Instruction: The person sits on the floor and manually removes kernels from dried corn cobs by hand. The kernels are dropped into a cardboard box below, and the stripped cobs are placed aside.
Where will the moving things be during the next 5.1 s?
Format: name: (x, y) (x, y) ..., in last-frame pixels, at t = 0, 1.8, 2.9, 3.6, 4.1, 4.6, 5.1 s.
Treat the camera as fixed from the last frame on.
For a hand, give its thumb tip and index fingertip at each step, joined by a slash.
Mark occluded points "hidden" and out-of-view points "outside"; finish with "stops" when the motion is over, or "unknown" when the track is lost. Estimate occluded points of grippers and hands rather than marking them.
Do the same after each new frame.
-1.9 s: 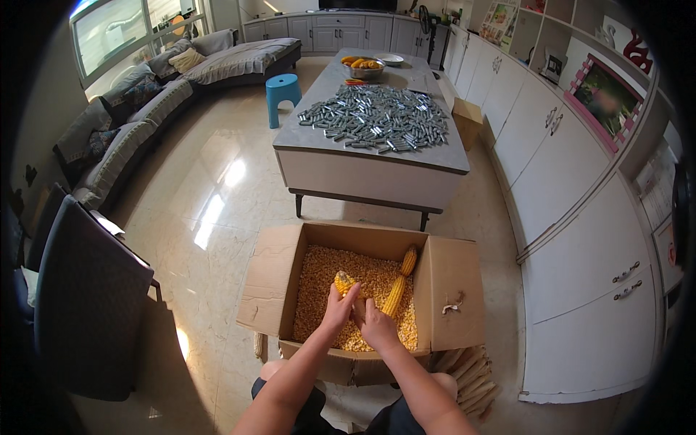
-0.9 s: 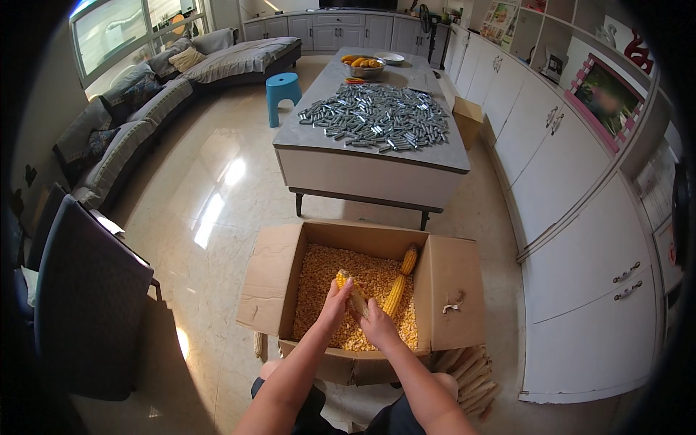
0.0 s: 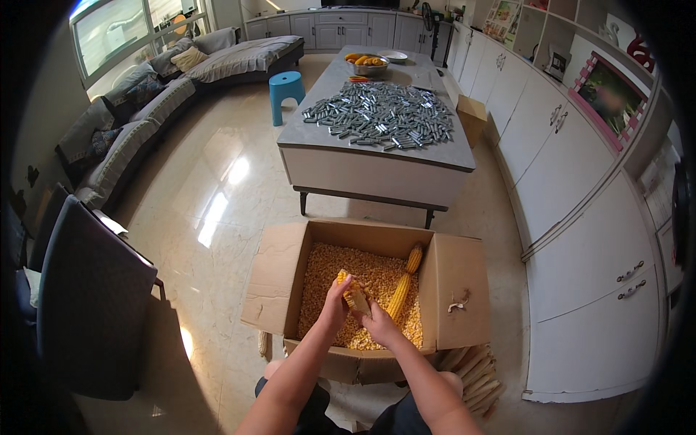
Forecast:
partly shelled yellow corn cob: (356, 296) (357, 294) (369, 299) stops
left hand: (354, 280)/(351, 280) (360, 283)/(361, 283) (359, 290)/(371, 298) (359, 290)/(370, 298) (357, 289)/(371, 296) (358, 291)/(372, 299) (356, 289)/(373, 303)
right hand: (356, 314)/(362, 307) (363, 304)/(358, 304) (375, 288)/(377, 292) (376, 288)/(371, 287) (375, 291)/(374, 295) stops

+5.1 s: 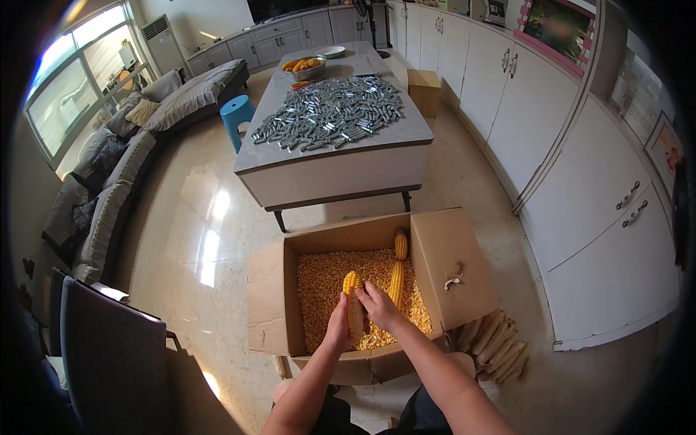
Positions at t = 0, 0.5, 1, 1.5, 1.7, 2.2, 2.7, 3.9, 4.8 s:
left hand: (339, 294)/(361, 303) (339, 291)/(361, 300) (351, 290)/(351, 282) (353, 295)/(349, 280) (354, 292)/(351, 284) (349, 288)/(351, 282) (352, 289)/(352, 281) (371, 300)/(367, 288) (368, 303)/(364, 291)
right hand: (358, 290)/(361, 293) (356, 293)/(351, 290) (359, 300)/(357, 284) (366, 295)/(356, 287) (361, 298)/(356, 286) (361, 299)/(355, 285) (368, 294)/(357, 285) (368, 284)/(372, 287) (368, 290)/(372, 278)

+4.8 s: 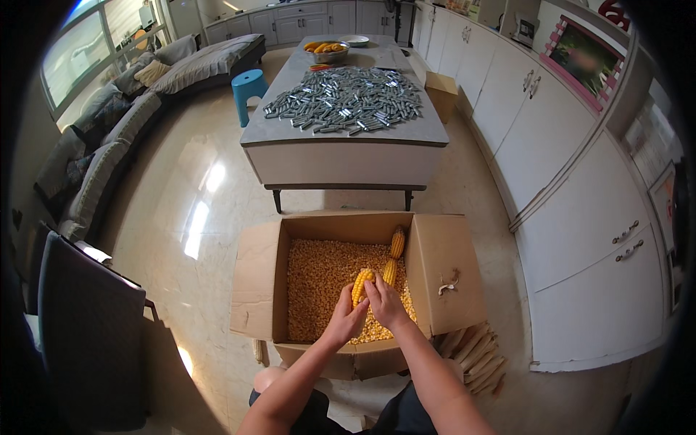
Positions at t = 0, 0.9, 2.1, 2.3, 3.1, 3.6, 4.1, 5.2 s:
partly shelled yellow corn cob: (361, 294) (361, 293) (358, 296) (361, 301) (366, 293) (358, 296) (360, 294) (338, 286)
left hand: (366, 297)/(362, 284) (367, 299)/(361, 283) (360, 295)/(360, 288) (363, 297)/(364, 290) (370, 302)/(364, 281) (365, 303)/(361, 283) (367, 299)/(361, 279) (336, 278)/(329, 273)
right hand: (368, 284)/(372, 273) (369, 277)/(366, 277) (365, 279)/(365, 273) (372, 273)/(361, 270) (374, 272)/(366, 270) (366, 280)/(361, 273) (371, 277)/(360, 268) (346, 298)/(347, 297)

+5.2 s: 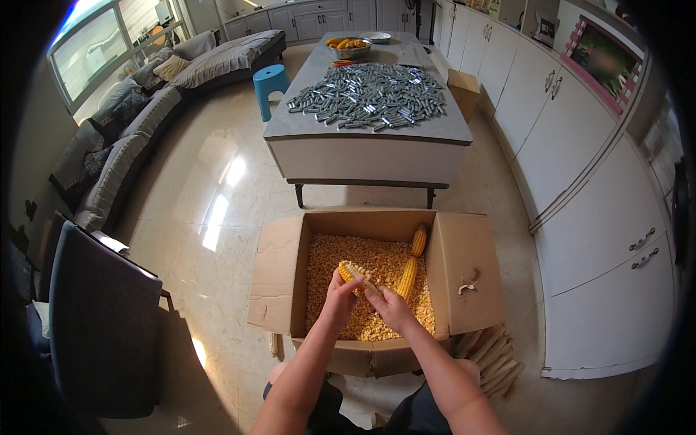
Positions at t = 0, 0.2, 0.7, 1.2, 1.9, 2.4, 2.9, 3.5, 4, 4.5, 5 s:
left hand: (359, 274)/(351, 269) (366, 276)/(353, 274) (372, 284)/(356, 274) (358, 276)/(354, 273) (351, 271)/(349, 272) (350, 271)/(345, 276) (357, 275)/(349, 276) (340, 269)/(338, 277) (343, 273)/(340, 276) (352, 274)/(355, 274) (361, 274)/(354, 273)
right hand: (367, 294)/(368, 294) (366, 294)/(370, 299) (382, 282)/(380, 303) (376, 284)/(378, 301) (386, 281)/(376, 298) (371, 290)/(377, 289) (391, 277)/(382, 293) (377, 284)/(379, 286) (394, 277)/(376, 290) (372, 288)/(374, 292) (374, 291)/(373, 291)

